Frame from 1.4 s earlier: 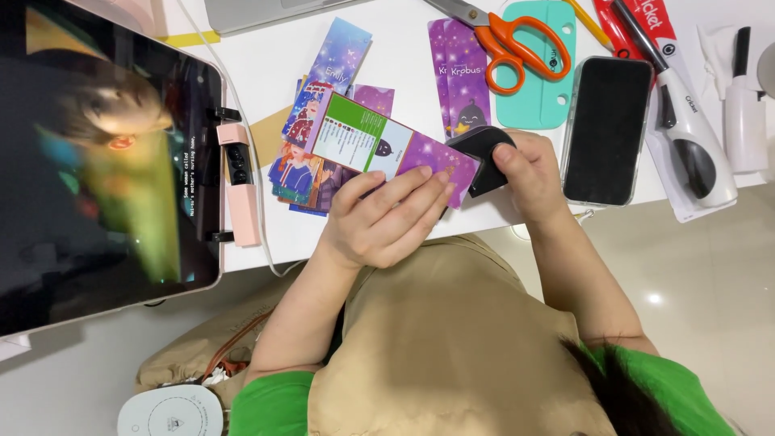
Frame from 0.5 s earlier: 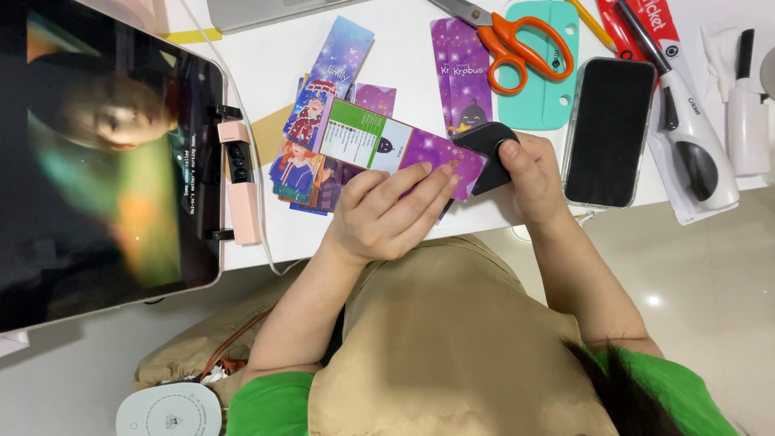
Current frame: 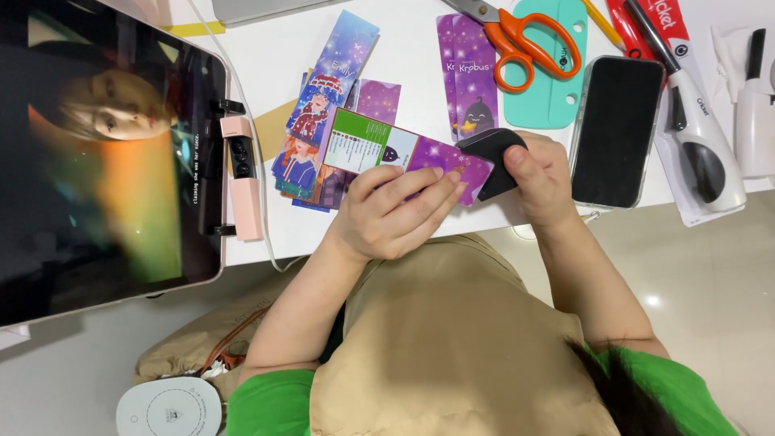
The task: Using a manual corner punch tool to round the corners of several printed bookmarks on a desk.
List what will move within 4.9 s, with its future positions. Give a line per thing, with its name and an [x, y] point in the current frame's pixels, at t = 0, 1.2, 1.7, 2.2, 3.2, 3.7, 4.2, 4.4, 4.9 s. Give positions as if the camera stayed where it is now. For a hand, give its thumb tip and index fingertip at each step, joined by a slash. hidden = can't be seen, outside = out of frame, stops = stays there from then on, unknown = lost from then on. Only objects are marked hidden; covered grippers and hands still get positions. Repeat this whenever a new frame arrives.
black corner punch: [496, 160] [496, 158] [520, 169] [512, 181] [469, 173] [473, 171] [481, 177] [482, 174] [505, 143]
purple Krobus bookmark: [406, 154] [405, 148] [394, 149] [403, 147] [369, 137] [380, 148] [392, 147] [390, 144] [394, 136]
left hand: [452, 194]/[458, 195] [452, 182]/[458, 189] [437, 194]/[453, 189] [355, 140]/[248, 117] [413, 175]/[402, 173] [427, 176]/[418, 182] [436, 176]/[426, 185] [434, 177]/[427, 186] [432, 168]/[430, 175]
right hand: [512, 149]/[502, 180] [517, 145]/[503, 178] [571, 161]/[477, 134] [545, 178]/[499, 179] [489, 161]/[469, 184] [484, 163]/[457, 185] [474, 175]/[463, 194] [482, 171]/[473, 188] [521, 139]/[507, 148]

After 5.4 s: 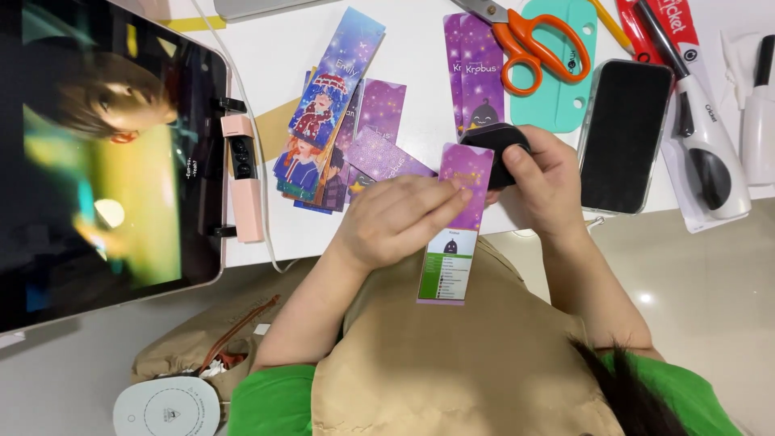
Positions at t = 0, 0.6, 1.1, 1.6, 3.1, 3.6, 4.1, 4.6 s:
black corner punch: [499, 151] [503, 157] [502, 166] [500, 168] [503, 165] [517, 140] [491, 149] [487, 153]
purple Krobus bookmark: [455, 224] [453, 232] [451, 227] [452, 229] [446, 230] [452, 189] [437, 201] [436, 201]
left hand: [447, 204]/[468, 197] [450, 216]/[466, 212] [448, 212]/[464, 208] [452, 212]/[464, 209] [446, 213]/[465, 201] [447, 208]/[455, 169] [430, 167]/[428, 153] [432, 167]/[430, 165]
right hand: [505, 147]/[490, 147] [512, 146]/[492, 158] [525, 145]/[495, 172] [515, 144]/[500, 177] [524, 147]/[511, 182] [540, 121]/[539, 163] [504, 132]/[505, 167] [488, 134]/[492, 171]

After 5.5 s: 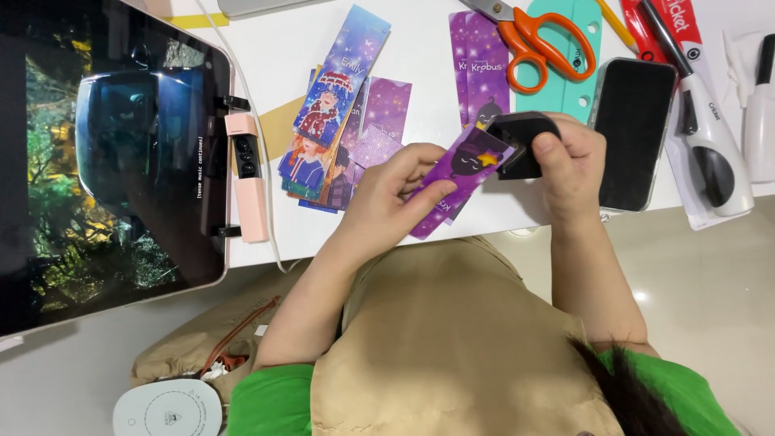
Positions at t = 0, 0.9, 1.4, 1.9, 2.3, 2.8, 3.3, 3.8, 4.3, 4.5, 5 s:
black corner punch: [523, 144] [506, 166] [510, 175] [513, 177] [521, 174] [508, 178] [521, 163] [494, 173] [515, 152] [513, 152] [516, 158]
purple Krobus bookmark: [455, 180] [416, 173] [422, 172] [423, 171] [417, 174] [420, 170] [419, 174] [394, 148] [407, 165] [422, 175] [424, 179]
left hand: [449, 185]/[452, 157] [449, 193]/[448, 216] [452, 188]/[449, 211] [448, 189]/[451, 210] [441, 194]/[443, 213] [445, 188]/[445, 207] [412, 188]/[419, 189] [388, 153]/[372, 149] [415, 174]/[416, 168] [423, 180]/[415, 167] [433, 186]/[425, 170]
right hand: [536, 135]/[531, 159] [523, 154]/[526, 188] [525, 155]/[510, 187] [529, 167]/[509, 180] [542, 159]/[525, 174] [523, 163]/[498, 180] [549, 147]/[532, 176] [509, 152]/[502, 191] [546, 144]/[503, 168] [535, 153]/[488, 169] [542, 157]/[493, 172]

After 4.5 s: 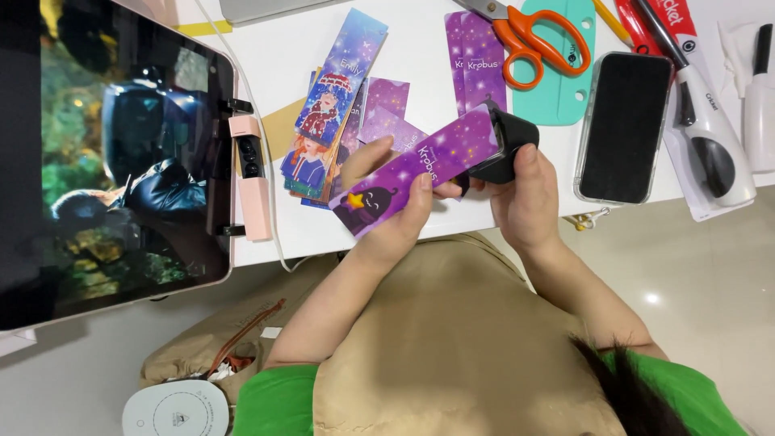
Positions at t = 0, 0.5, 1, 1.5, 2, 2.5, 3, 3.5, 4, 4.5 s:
black corner punch: [509, 147] [512, 152] [518, 152] [501, 150] [541, 125] [503, 158] [494, 166] [492, 167] [502, 171] [508, 168]
purple Krobus bookmark: [418, 168] [420, 172] [421, 168] [435, 194] [459, 157] [409, 107] [408, 126] [410, 122] [420, 121] [416, 126]
left hand: [418, 174]/[410, 161] [428, 179]/[420, 163] [430, 178]/[417, 135] [448, 200]/[457, 181] [426, 301]/[444, 151] [410, 146]/[354, 95] [441, 165]/[426, 177] [442, 161]/[432, 172] [451, 163]/[443, 172] [444, 164]/[441, 175]
right hand: [530, 146]/[485, 164] [537, 150]/[490, 167] [540, 147]/[503, 165] [530, 141]/[498, 164] [574, 119]/[536, 150] [523, 148]/[508, 172] [510, 153]/[489, 177] [505, 156]/[489, 182] [499, 163]/[489, 182] [516, 162]/[514, 183]

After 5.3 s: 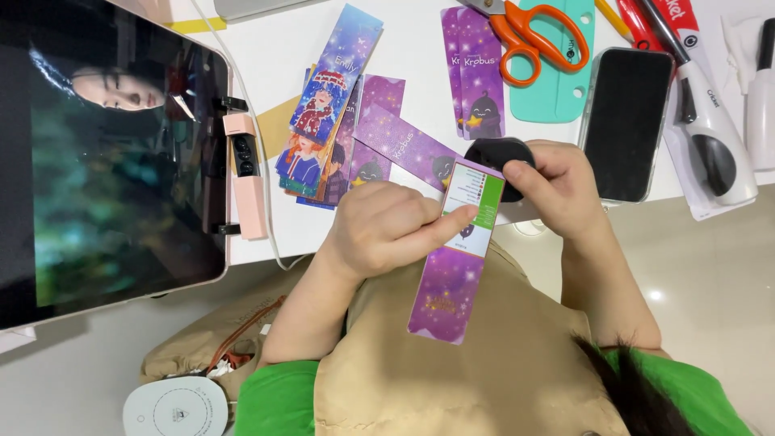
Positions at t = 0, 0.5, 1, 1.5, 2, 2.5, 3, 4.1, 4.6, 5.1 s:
black corner punch: [504, 163] [510, 170] [509, 173] [508, 174] [509, 173] [519, 179] [518, 177] [526, 170] [500, 171] [503, 171]
purple Krobus bookmark: [458, 252] [451, 240] [448, 232] [446, 234] [446, 228] [450, 225] [453, 223] [451, 255] [412, 140] [415, 132]
left hand: [455, 203]/[462, 214] [446, 198]/[455, 208] [445, 199]/[454, 204] [446, 207]/[456, 209] [453, 190]/[454, 202] [466, 190]/[454, 204] [467, 188]/[455, 200] [463, 200]/[456, 211] [447, 175]/[439, 188] [443, 174]/[436, 184]
right hand: [506, 161]/[521, 196] [517, 157]/[529, 200] [511, 152]/[509, 198] [513, 155]/[510, 197] [514, 158]/[510, 198] [520, 170]/[514, 196] [524, 164]/[518, 195] [544, 163]/[539, 188] [510, 162]/[506, 193] [513, 161]/[501, 190]

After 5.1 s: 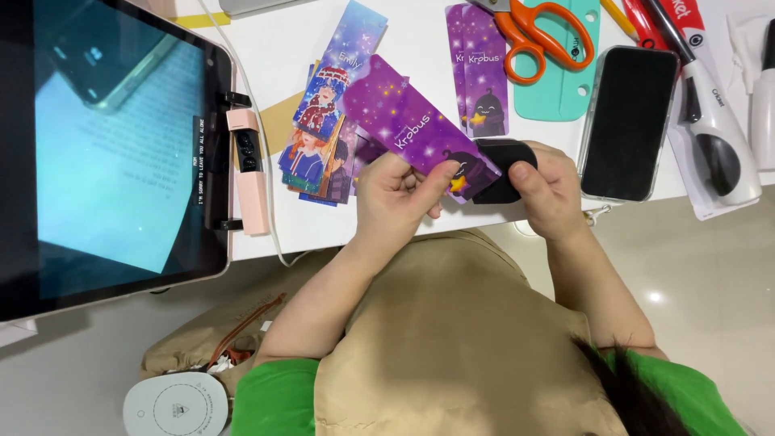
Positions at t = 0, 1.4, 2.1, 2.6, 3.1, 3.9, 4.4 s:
black corner punch: [505, 168] [562, 146] [535, 162] [506, 169] [523, 134] [527, 128] [531, 131]
purple Krobus bookmark: [418, 128] [457, 59] stops
purple Krobus bookmark: hidden [423, 170] [485, 162] [466, 162] [458, 176] [467, 175] [472, 174]
left hand: [446, 171]/[438, 181] [449, 240]/[466, 176] [462, 217]/[491, 211] [448, 190]/[460, 153] [439, 183]/[462, 168] [452, 181]/[476, 166] [456, 183]/[480, 167]
right hand: [516, 158]/[503, 187] [589, 142]/[573, 178] [569, 146]/[530, 165] [525, 166]/[511, 175] [538, 122]/[530, 156] [546, 110]/[539, 149] [552, 111]/[542, 151]

